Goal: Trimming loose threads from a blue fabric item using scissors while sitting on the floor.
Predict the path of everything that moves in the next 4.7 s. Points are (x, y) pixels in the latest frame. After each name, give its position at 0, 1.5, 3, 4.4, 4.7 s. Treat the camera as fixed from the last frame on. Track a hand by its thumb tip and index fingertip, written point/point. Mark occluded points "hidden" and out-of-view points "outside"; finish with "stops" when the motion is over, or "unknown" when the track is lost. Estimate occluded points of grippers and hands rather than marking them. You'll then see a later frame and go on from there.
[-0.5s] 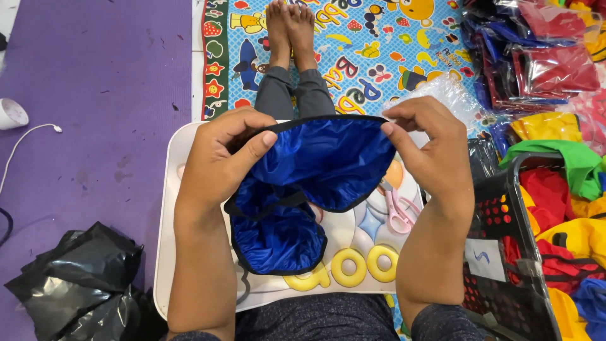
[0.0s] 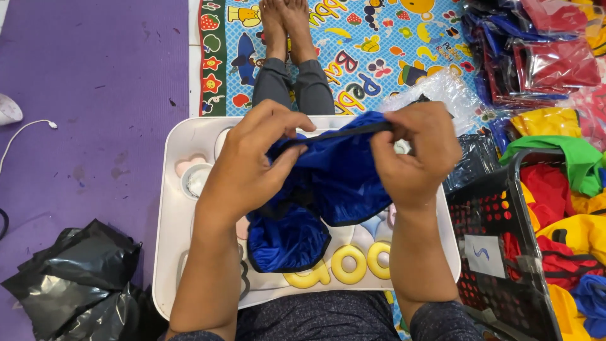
blue fabric item with black trim: (317, 185) (317, 154) (325, 170) (325, 182) (325, 185)
left hand: (298, 153)/(310, 131) (290, 141)/(275, 130) (311, 146)/(312, 131) (310, 147)/(314, 136) (313, 147)/(315, 139)
right hand: (385, 128)/(387, 115) (424, 115)/(430, 105) (357, 137)/(373, 129) (353, 153)/(343, 144) (340, 154)/(342, 147)

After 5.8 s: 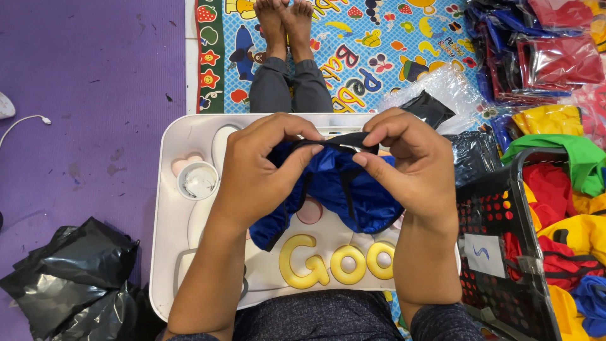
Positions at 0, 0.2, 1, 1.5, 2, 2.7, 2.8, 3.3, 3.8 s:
blue fabric item with black trim: (328, 182) (321, 177) (329, 163) (331, 166) (344, 178) (331, 185) stops
left hand: (314, 152)/(315, 141) (304, 140)/(303, 135) (304, 141)/(280, 170) (303, 142)/(297, 157) (344, 174)/(338, 158) (339, 165)/(330, 156) (338, 163)/(333, 152) (345, 160)/(341, 154) (342, 157)/(342, 153)
right hand: (359, 163)/(371, 144) (356, 197)/(353, 154) (390, 135)/(395, 150) (380, 144)/(390, 149) (371, 145)/(379, 138) (361, 154)/(354, 144) (358, 156)/(358, 137) (351, 146)/(350, 151) (352, 146)/(354, 142)

